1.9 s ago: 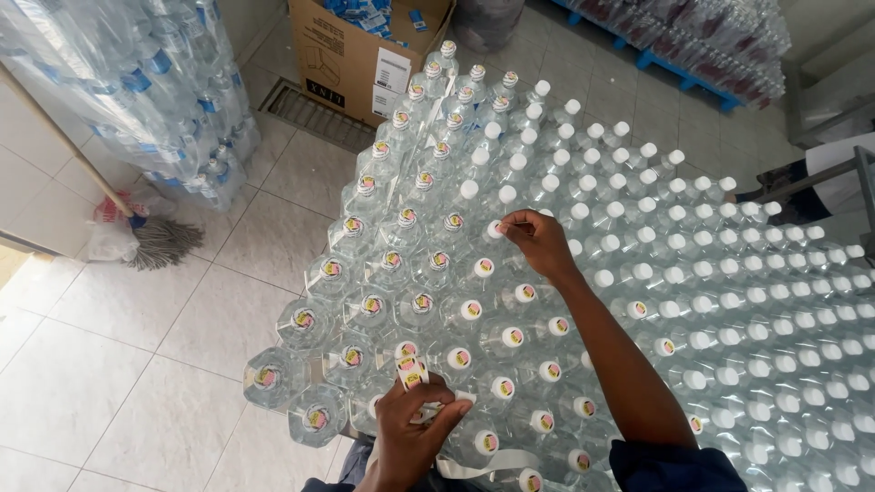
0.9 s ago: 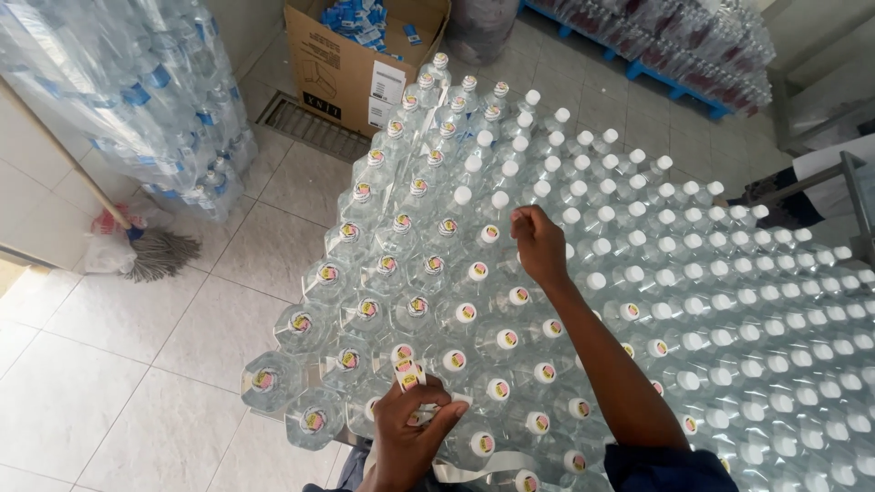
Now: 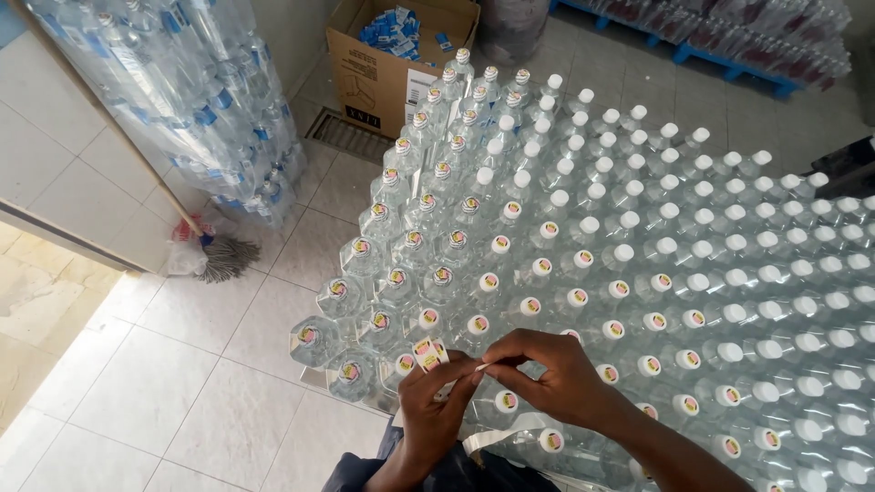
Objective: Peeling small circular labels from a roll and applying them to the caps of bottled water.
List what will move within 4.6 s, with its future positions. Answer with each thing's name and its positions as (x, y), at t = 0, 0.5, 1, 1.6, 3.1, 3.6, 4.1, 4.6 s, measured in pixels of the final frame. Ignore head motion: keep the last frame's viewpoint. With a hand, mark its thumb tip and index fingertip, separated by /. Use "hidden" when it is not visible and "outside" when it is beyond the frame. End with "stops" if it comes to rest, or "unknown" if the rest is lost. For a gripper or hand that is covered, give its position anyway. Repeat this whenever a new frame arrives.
strip of round labels: (431, 355) (423, 333) (421, 318) (422, 321) (411, 324) (440, 371) (486, 452) outside
round pink and yellow sticker: (481, 366) (471, 342) (486, 235) (486, 174) stops
round pink and yellow sticker: hidden hidden hidden hidden hidden (494, 409) (542, 489) outside
left hand: (478, 373)/(480, 360) (464, 350)/(468, 343) (471, 337)/(459, 343) (468, 347)/(456, 349) (454, 345)/(447, 358) (485, 412)/(485, 412) outside/(544, 484) outside
right hand: (489, 368)/(484, 361) (477, 345)/(471, 336) (496, 245)/(493, 244) (491, 171)/(492, 174) (479, 217)/(472, 218) (506, 413)/(499, 397) outside/(548, 477) outside

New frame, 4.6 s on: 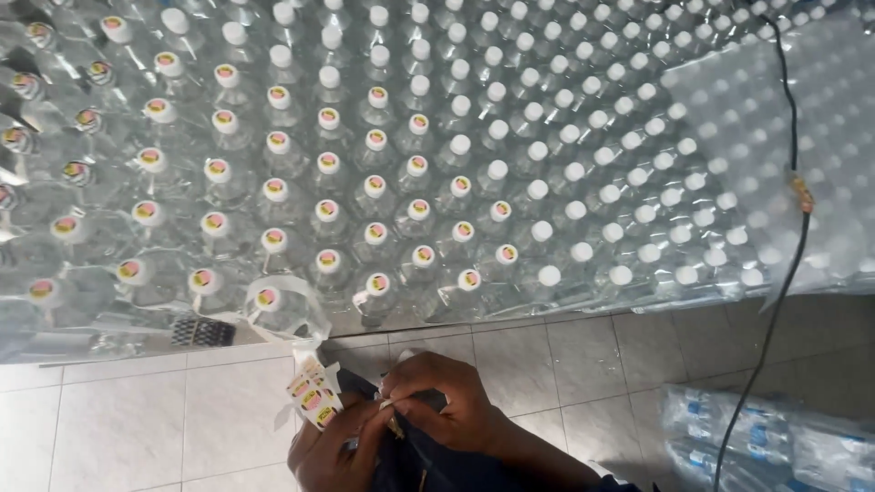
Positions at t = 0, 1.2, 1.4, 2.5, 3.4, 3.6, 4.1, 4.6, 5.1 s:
strip of round labels: (316, 395) (363, 363) (357, 364) (409, 375) (366, 319) (345, 307) (358, 316) (406, 327) (409, 319)
round pink and yellow sticker: (386, 403) (556, 271) stops
round pink and yellow sticker: hidden hidden hidden (475, 399) (426, 337) (400, 332) (561, 235) (545, 228) (544, 229)
left hand: (387, 401)/(377, 406) (423, 397)/(409, 401) (419, 394)/(403, 399) (480, 405)/(458, 370) (419, 346)/(417, 338) (409, 342)/(390, 342) (405, 376)/(381, 367) (437, 385)/(420, 378) (445, 376)/(420, 371)
right hand: (399, 401)/(393, 395) (553, 274)/(557, 271) (550, 269)/(563, 257) (485, 397)/(479, 385) (432, 338)/(428, 332) (412, 330)/(409, 323) (566, 238)/(562, 234) (554, 233)/(553, 230) (552, 230)/(550, 232)

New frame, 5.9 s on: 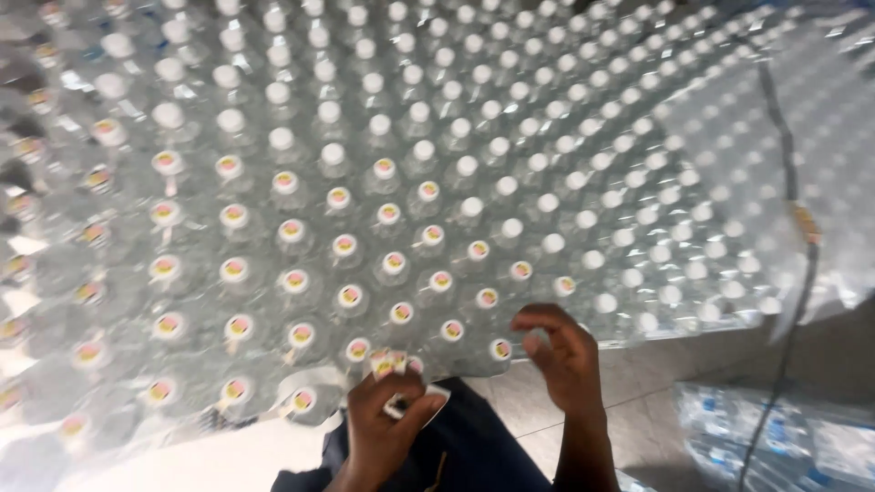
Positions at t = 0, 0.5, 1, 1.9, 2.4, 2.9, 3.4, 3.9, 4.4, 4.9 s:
strip of round labels: (392, 365) (365, 376) (293, 478) outside outside (317, 486) outside outside (306, 380) (311, 380)
left hand: (441, 397)/(420, 404) (423, 400)/(416, 393) (361, 482)/(348, 480) outside outside outside outside outside/(277, 476) (290, 402)/(288, 388) (293, 399)/(289, 367)
right hand: (526, 339)/(519, 322) (435, 392)/(431, 379) (373, 442)/(370, 452) outside/(365, 480) outside/(406, 471) outside outside/(291, 481) outside/(314, 487) (339, 384)/(362, 374) (353, 400)/(377, 414)

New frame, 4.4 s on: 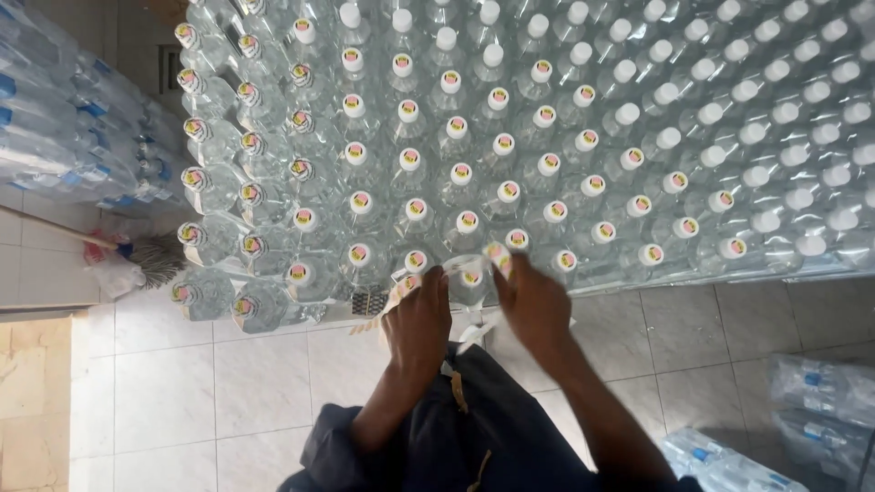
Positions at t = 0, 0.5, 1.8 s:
left hand: (447, 282)/(441, 273) (449, 281)/(440, 257) (440, 339)/(433, 292)
right hand: (489, 272)/(505, 268) (496, 290)/(515, 306) (489, 169)/(491, 179)

